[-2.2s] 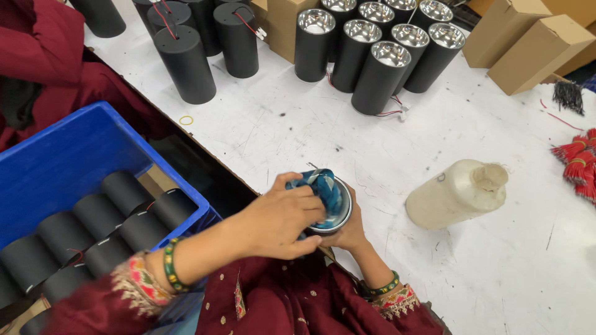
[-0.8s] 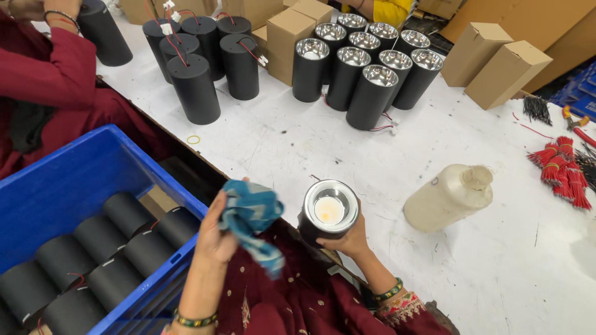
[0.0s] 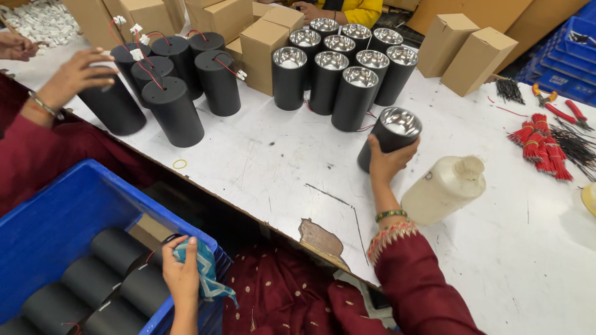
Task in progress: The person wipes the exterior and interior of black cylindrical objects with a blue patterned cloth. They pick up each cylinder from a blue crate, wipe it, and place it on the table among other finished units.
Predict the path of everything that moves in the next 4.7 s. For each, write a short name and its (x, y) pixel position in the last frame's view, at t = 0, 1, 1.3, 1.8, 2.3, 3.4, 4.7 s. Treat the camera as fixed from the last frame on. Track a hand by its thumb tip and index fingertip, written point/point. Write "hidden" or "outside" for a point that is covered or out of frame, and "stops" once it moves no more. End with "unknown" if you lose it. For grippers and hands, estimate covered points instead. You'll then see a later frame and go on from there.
blue patterned cloth: (205, 270) (192, 266) (197, 259) (197, 265) (200, 277) (368, 184) (368, 195)
black cylindrical light housing: (388, 140) (408, 86) stops
black cylindrical light housing: (114, 102) (114, 102) (114, 102) (139, 91) (209, 170) (355, 213) (361, 209)
left hand: (193, 240)/(185, 240) (191, 253)/(186, 253) (193, 239)/(189, 239) (189, 236)/(184, 238) (195, 245)/(188, 246) (369, 189)/(374, 175) (368, 205)/(365, 170)
right hand: (369, 137)/(419, 136) (387, 87)/(423, 80) (400, 72)/(423, 72) (186, 122)/(221, 79) (273, 148)/(298, 109) (331, 230)/(352, 189) (334, 217)/(348, 188)

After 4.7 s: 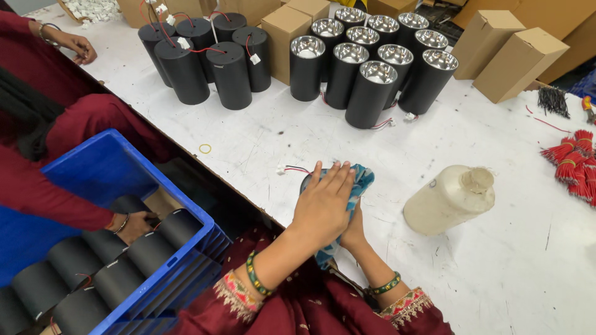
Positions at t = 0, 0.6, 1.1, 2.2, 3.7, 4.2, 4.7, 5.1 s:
blue patterned cloth: (352, 194) (267, 215) (290, 273) (275, 205) (264, 243) (284, 296) (262, 278) (305, 248)
black cylindrical light housing: (326, 205) (319, 203) (306, 215) (291, 251) (292, 261) (304, 243) (307, 253) (298, 247)
left hand: (351, 204)/(352, 168) (247, 207)/(255, 198) (295, 233)/(299, 198) (278, 206)/(287, 181) (275, 216)/(282, 184) (276, 278)/(274, 246) (255, 295)/(273, 258) (306, 288)/(317, 252)
right hand: (324, 212)/(342, 184) (316, 213)/(337, 179) (331, 219)/(312, 212) (321, 226)/(300, 216) (334, 231)/(298, 221) (351, 218)/(305, 205) (358, 222)/(311, 207) (342, 228)/(316, 210)

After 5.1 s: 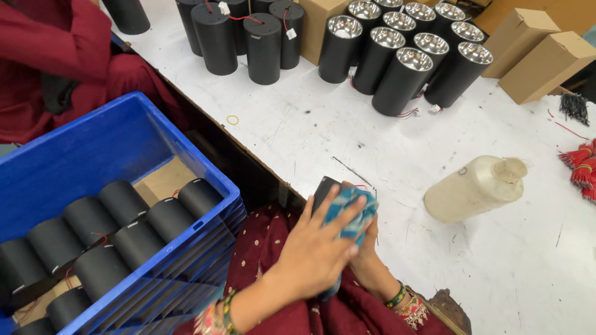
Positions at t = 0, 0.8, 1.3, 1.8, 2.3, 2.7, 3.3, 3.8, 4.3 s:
blue patterned cloth: (352, 216) (324, 222) (315, 248) (356, 260) (358, 263) (316, 245) (317, 244) (316, 210) (330, 189)
black cylindrical light housing: (333, 219) (331, 236) (363, 203) (366, 200) (378, 199) (384, 208) (344, 212) (339, 193) (362, 177)
left hand: (352, 253)/(363, 219) (326, 198)/(332, 170) (308, 254)/(317, 229) (362, 284)/(344, 227) (357, 275)/(348, 234) (302, 236)/(317, 227) (321, 237)/(306, 199) (316, 174)/(310, 177) (326, 153)/(325, 163)
right hand: (378, 204)/(348, 187) (371, 203)/(338, 197) (408, 187)/(367, 175) (415, 188)/(387, 174) (428, 192)/(399, 169) (443, 206)/(400, 167) (390, 198)/(356, 189) (369, 208)/(342, 208) (371, 218)/(404, 192)

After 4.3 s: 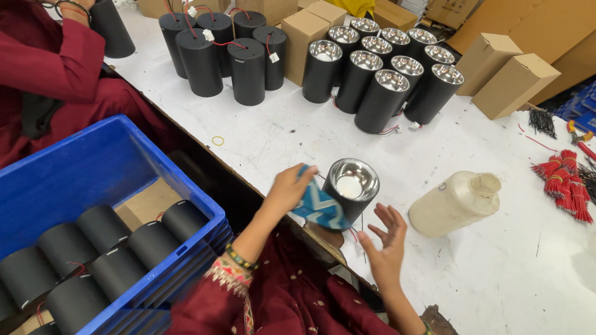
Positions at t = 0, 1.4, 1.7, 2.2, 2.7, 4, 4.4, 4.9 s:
blue patterned cloth: (319, 205) (223, 211) (224, 208) (222, 209) (223, 207) (297, 179) (358, 160) (384, 168)
black cylindrical light housing: (349, 193) (415, 101) (421, 90) (413, 93) stops
black cylindrical light housing: (247, 73) (247, 73) (247, 73) (247, 73) (243, 69) (350, 184) (350, 189) (347, 192)
left hand: (313, 170)/(313, 179) (213, 191)/(211, 191) (217, 189)/(213, 188) (213, 187)/(210, 187) (216, 191)/(211, 186) (281, 158)/(278, 154) (369, 154)/(365, 151) (388, 168)/(391, 163)
right hand: (359, 233)/(391, 206) (397, 114)/(428, 113) (401, 101)/(430, 99) (313, 68)/(326, 48) (233, 72)/(238, 25) (348, 201)/(374, 150) (341, 204)/(366, 173) (340, 202)/(365, 172)

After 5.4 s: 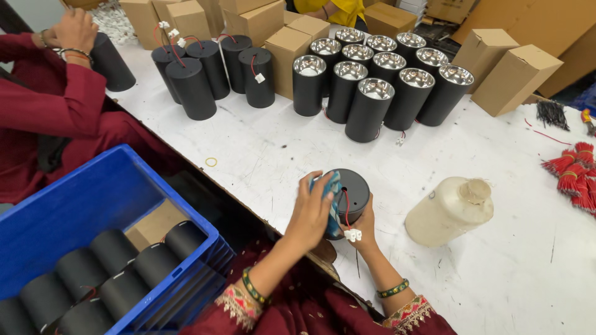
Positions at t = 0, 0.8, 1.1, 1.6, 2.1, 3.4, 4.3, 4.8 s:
blue patterned cloth: (330, 200) (381, 202) (333, 235) (317, 226) (302, 208) (333, 232) (288, 323) (282, 259)
black cylindrical light housing: (345, 203) (338, 198) (342, 200) (330, 216) (331, 248) (315, 252) (336, 249) (332, 241)
left hand: (329, 192)/(328, 175) (375, 212)/(384, 192) (321, 222)/(345, 214) (327, 251)/(321, 217) (332, 263)/(314, 213) (338, 263)/(348, 233) (289, 291)/(320, 263) (313, 300)/(290, 245)
right hand: (330, 219)/(354, 190) (342, 214)/(349, 192) (333, 218)/(357, 191) (359, 211)/(328, 205) (357, 236)/(327, 224) (350, 236)/(335, 217) (386, 233)/(326, 214) (375, 230)/(340, 208)

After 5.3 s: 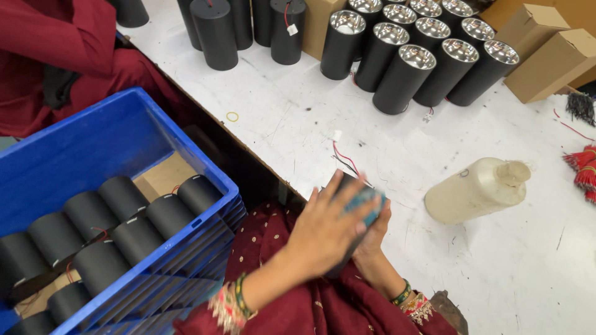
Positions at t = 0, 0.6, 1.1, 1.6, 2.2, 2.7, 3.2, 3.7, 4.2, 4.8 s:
blue patterned cloth: (366, 205) (356, 224) (337, 201) (343, 207) (329, 231) (310, 233) (307, 270) (305, 203) (335, 267) (322, 275)
black cylindrical light housing: (349, 221) (355, 216) (352, 234) (361, 231) (359, 227) (353, 216) (353, 209) (352, 206) (370, 198) (371, 212)
left hand: (360, 232)/(371, 201) (357, 245)/(367, 216) (348, 218)/(344, 185) (357, 223)/(356, 188) (346, 249)/(331, 209) (335, 246)/(322, 205) (305, 240)/(323, 237) (318, 216)/(322, 204) (348, 255)/(351, 241) (293, 206)/(326, 226)
right hand: (391, 203)/(358, 191) (396, 208)/(357, 194) (399, 210)/(358, 195) (402, 206)/(361, 192) (410, 205)/(363, 189) (413, 208)/(358, 179) (399, 193)/(352, 177) (398, 193)/(366, 177) (418, 191)/(388, 171) (425, 204)/(380, 174)

